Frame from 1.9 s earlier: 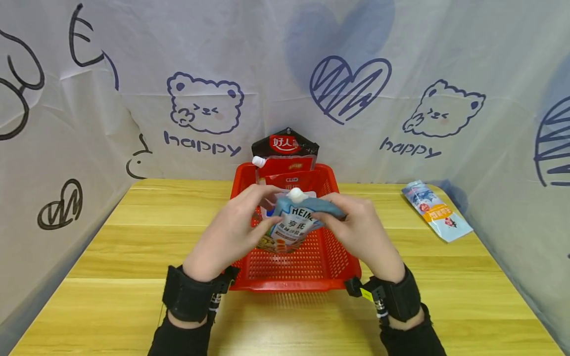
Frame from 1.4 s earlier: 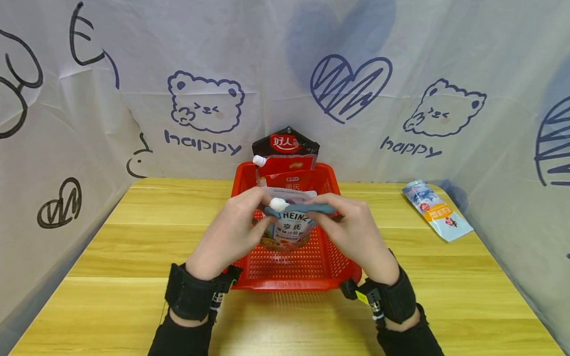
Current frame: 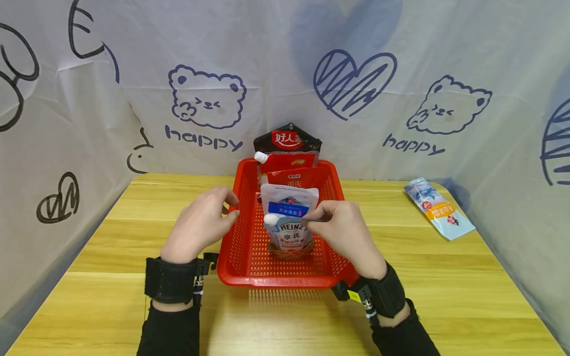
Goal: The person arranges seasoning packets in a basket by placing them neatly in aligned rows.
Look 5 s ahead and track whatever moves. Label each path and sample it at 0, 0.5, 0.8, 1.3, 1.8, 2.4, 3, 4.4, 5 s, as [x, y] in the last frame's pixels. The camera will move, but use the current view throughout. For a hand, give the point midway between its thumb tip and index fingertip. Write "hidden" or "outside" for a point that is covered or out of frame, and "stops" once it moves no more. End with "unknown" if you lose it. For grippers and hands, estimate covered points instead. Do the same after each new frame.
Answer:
light blue and orange salt pouch: [438, 209] [438, 209] [438, 209] [438, 209] [438, 209] [430, 198] [429, 206] [410, 206] [373, 208]
left hand: [236, 208] [236, 216] [235, 218] [236, 220] [235, 220] [235, 221] [234, 220] [238, 213] [238, 213]
right hand: [303, 220] [304, 210] [305, 210] [337, 192] [390, 184] [418, 192] [418, 201] [400, 195] [366, 196]

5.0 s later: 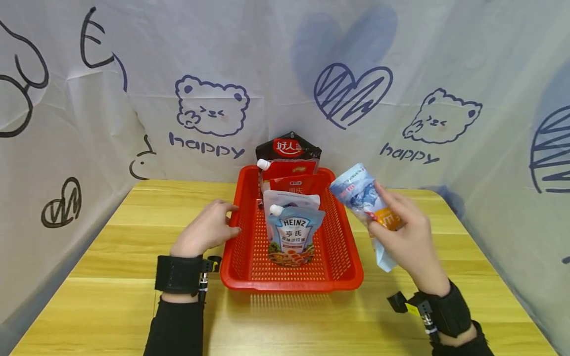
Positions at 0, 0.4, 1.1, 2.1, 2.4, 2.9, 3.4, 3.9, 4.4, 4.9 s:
light blue and orange salt pouch: [373, 212] [338, 217] [305, 227] [296, 228] [298, 226] [301, 221] [304, 226] [305, 241] [305, 231] [306, 221]
left hand: [240, 218] [240, 217] [274, 191] [278, 199] [273, 195] [271, 190] [278, 202] [287, 231] [290, 221] [291, 211]
right hand: [366, 201] [333, 209] [301, 220] [290, 226] [310, 208] [316, 215] [321, 217] [315, 227] [321, 208] [318, 214]

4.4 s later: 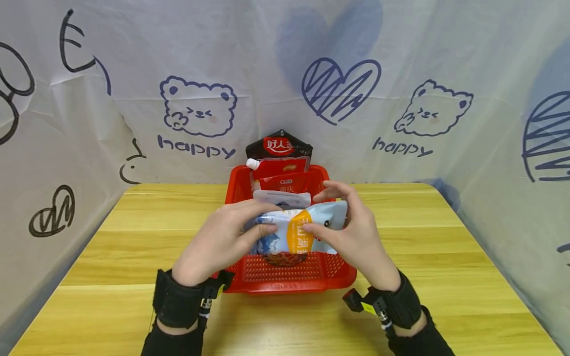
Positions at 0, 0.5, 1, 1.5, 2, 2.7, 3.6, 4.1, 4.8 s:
light blue and orange salt pouch: [290, 230] [291, 221] [292, 227] [290, 230] [288, 223] [290, 229] [288, 238] [287, 249] [285, 253]
left hand: [278, 220] [279, 210] [284, 221] [285, 221] [279, 213] [280, 211] [269, 215] [267, 225] [268, 230]
right hand: [310, 206] [307, 212] [306, 216] [302, 219] [307, 207] [303, 215] [302, 218] [298, 228] [299, 231]

